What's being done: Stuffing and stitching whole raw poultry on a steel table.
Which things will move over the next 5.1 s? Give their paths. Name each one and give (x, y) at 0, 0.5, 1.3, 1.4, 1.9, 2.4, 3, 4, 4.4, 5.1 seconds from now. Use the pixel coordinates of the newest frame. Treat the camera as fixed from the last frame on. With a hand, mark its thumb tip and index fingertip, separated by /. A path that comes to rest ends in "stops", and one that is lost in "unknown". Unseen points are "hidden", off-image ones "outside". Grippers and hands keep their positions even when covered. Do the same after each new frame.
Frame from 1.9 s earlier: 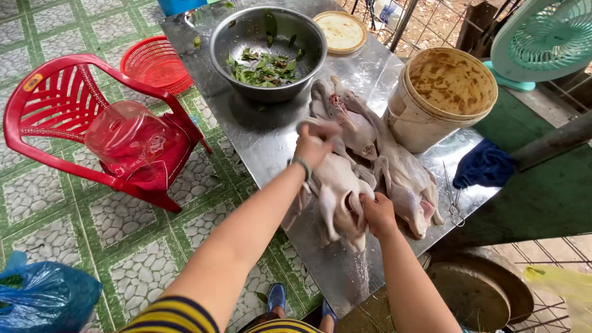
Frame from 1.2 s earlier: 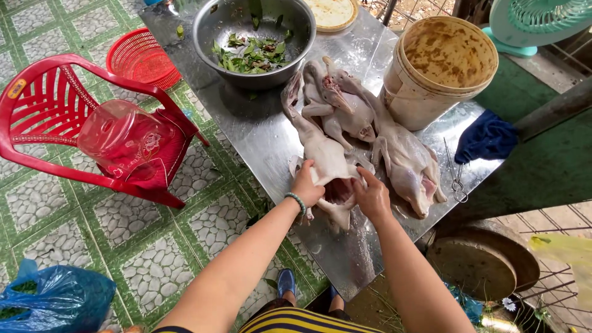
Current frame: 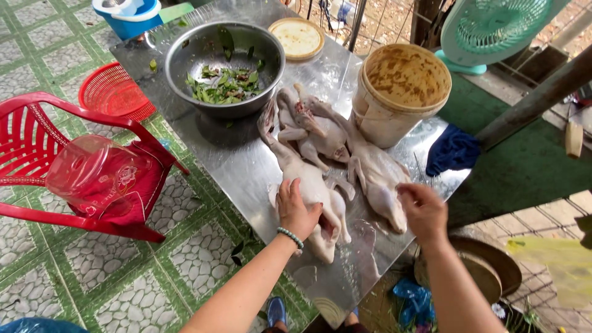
plucked pale whole duck: (308, 190) (326, 179) (326, 179) (326, 179) (326, 179) (326, 179) (326, 179) (326, 179) (320, 193) (311, 196)
stained white seasoning bucket: (398, 94) (412, 90) (467, 112) (465, 113) (462, 112) (460, 113) (449, 112) (411, 101) stops
metal spoon: hidden (402, 110) hidden hidden hidden hidden (426, 102) (447, 87) (462, 91) (442, 93)
left hand: (319, 206)/(297, 179) (372, 84)/(353, 94) (449, 98)/(426, 87) (446, 98)/(423, 88) (446, 94)/(422, 86) (447, 97)/(423, 89) (433, 98)/(413, 89) (374, 114)/(358, 116) (331, 225)/(315, 200) (310, 213)/(300, 198)
right hand: (404, 193)/(403, 186) (431, 110)/(424, 103) (396, 145)/(387, 142) (395, 144)/(385, 140) (408, 136)/(391, 129) (403, 137)/(398, 133) (430, 117)/(421, 109) (461, 87)/(457, 90) (484, 92)/(482, 93) (354, 228)/(346, 222)

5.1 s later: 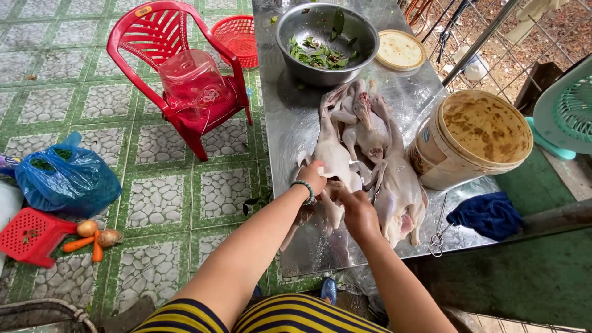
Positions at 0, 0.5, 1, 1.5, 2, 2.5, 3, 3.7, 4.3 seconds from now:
plucked pale whole duck: (331, 165) (335, 166) (337, 162) (336, 160) (337, 164) (335, 166) (336, 159) (335, 153) (323, 144)
metal spoon: (496, 128) (482, 124) (456, 146) (488, 120) (394, 175) (452, 131) hidden hidden hidden
left hand: (323, 178)/(322, 163) (323, 182)/(322, 164) (325, 181)/(322, 163) (330, 188)/(322, 160) (328, 176)/(324, 163) (327, 182)/(324, 166) (327, 173)/(323, 164) (336, 153)/(330, 142) (334, 178)/(340, 174)
right hand: (348, 198)/(344, 190) (529, 128)/(521, 131) (450, 139)/(451, 146) (532, 108)/(527, 115) (428, 165)/(422, 175) (480, 148)/(469, 150) (342, 192)/(362, 177) (365, 167)/(367, 170) (339, 142)/(329, 137)

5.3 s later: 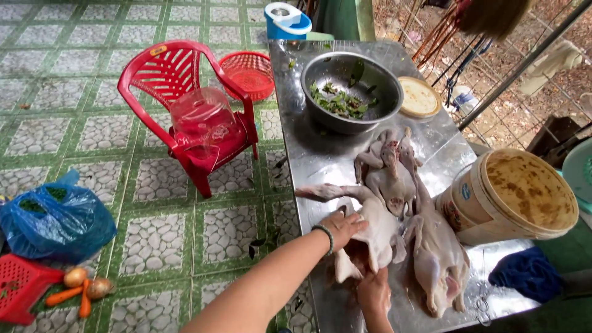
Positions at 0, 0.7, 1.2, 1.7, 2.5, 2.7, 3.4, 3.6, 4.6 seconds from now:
plucked pale whole duck: (372, 228) (363, 206) (348, 186) (348, 186) (348, 186) (348, 186) (366, 224) (368, 221) (367, 219)
handful of green leaves: (341, 102) (341, 102) (341, 102) (327, 108) (362, 108) (382, 115) (357, 253) hidden hidden
left hand: (352, 231)/(368, 224) (327, 211)/(332, 211) (319, 93)/(318, 106) (312, 106)/(313, 109) (314, 87)/(313, 97) (313, 123)/(315, 140) (347, 235)/(352, 211) (348, 229)/(357, 216) (348, 238)/(355, 217)
right hand: (371, 269)/(375, 265) (382, 147)/(390, 145) (361, 99)/(365, 101) (317, 114)/(332, 106) (367, 112)/(369, 106) (386, 120)/(394, 114) (361, 263)/(364, 248) (354, 233)/(356, 229) (353, 239)/(355, 237)

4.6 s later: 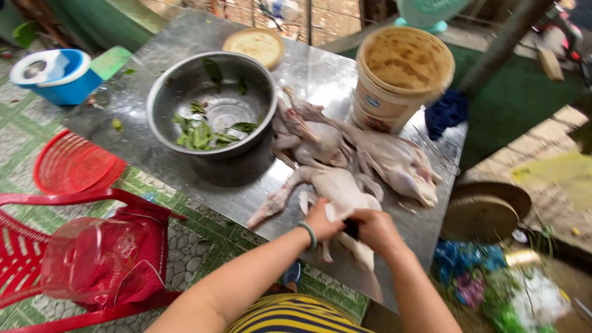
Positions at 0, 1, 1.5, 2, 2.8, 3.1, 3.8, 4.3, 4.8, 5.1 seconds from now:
thin metal skewer: hidden (432, 130) (442, 184) (455, 246) (384, 256) (379, 250) (387, 231) (386, 228) (385, 231) (407, 247)
left hand: (344, 224)/(328, 200) (351, 243)/(353, 239) (365, 246)/(367, 246) (372, 256)/(368, 254) (373, 239)/(368, 231) (370, 246)/(370, 238) stops
right hand: (351, 225)/(349, 220) (445, 152)/(445, 149) (455, 188)/(455, 185) (462, 289)/(459, 289) (385, 272)/(377, 270) (382, 257)/(378, 255) (393, 221)/(389, 223) (385, 225)/(388, 225) (386, 223)/(388, 222) (407, 244)/(400, 254)

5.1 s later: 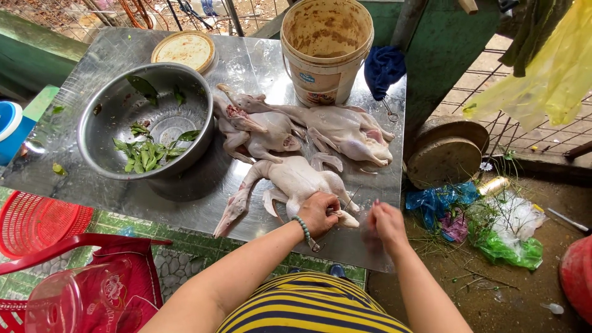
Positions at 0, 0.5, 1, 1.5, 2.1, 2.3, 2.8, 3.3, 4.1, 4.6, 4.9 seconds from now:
thin metal skewer: (366, 209) (351, 233) (362, 231) (349, 236) (344, 210) (344, 195) (351, 214) (339, 204) (339, 202) (341, 195) (355, 212)
left hand: (337, 216)/(335, 209) (332, 217)/(332, 200) (330, 200)/(337, 198) (338, 195)/(332, 185) (336, 205)/(335, 198) (322, 196)/(331, 170) (321, 184)/(326, 181) (324, 188)/(326, 184) (319, 199)/(319, 196) (313, 191)/(315, 189) (316, 194)/(317, 192)
right hand: (371, 205)/(368, 216) (352, 236)/(347, 245) (371, 243)/(376, 258) (365, 239)/(365, 257) (349, 208)/(349, 221) (360, 214)/(360, 229) (365, 225)/(359, 235) (350, 215)/(350, 227) (349, 201)/(351, 204) (350, 188)/(366, 193) (364, 219)/(363, 224)

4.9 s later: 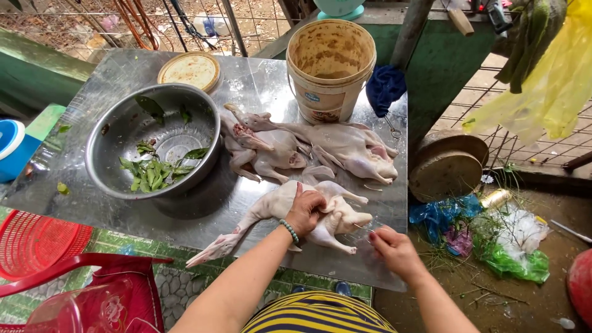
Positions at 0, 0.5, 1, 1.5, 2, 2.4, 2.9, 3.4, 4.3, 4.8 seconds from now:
plucked pale whole duck: (302, 205) (300, 204) (302, 203) (299, 206) (304, 205) (304, 205) (304, 205) (298, 205) outside outside
plucked greyish whole duck: (352, 149) (352, 149) (352, 149) (352, 149) (336, 148) (336, 145) (338, 153) stops
thin metal skewer: (362, 228) (342, 218) hidden hidden hidden hidden hidden hidden hidden hidden
left hand: (322, 210)/(323, 208) (321, 214)/(322, 211) (322, 206)/(317, 192) (261, 199)/(259, 194) (363, 167)/(327, 143) (337, 150)/(316, 136) (316, 169)/(301, 152) (278, 202)/(270, 196) outside (384, 208)/(381, 205)
right hand: (371, 235)/(370, 240) (346, 225)/(346, 233) (402, 191)/(400, 197) (393, 140)/(395, 133) (358, 149)/(363, 154) (368, 140)/(373, 142) (342, 221)/(349, 220) (322, 239)/(330, 242) outside (525, 284)/(518, 284)

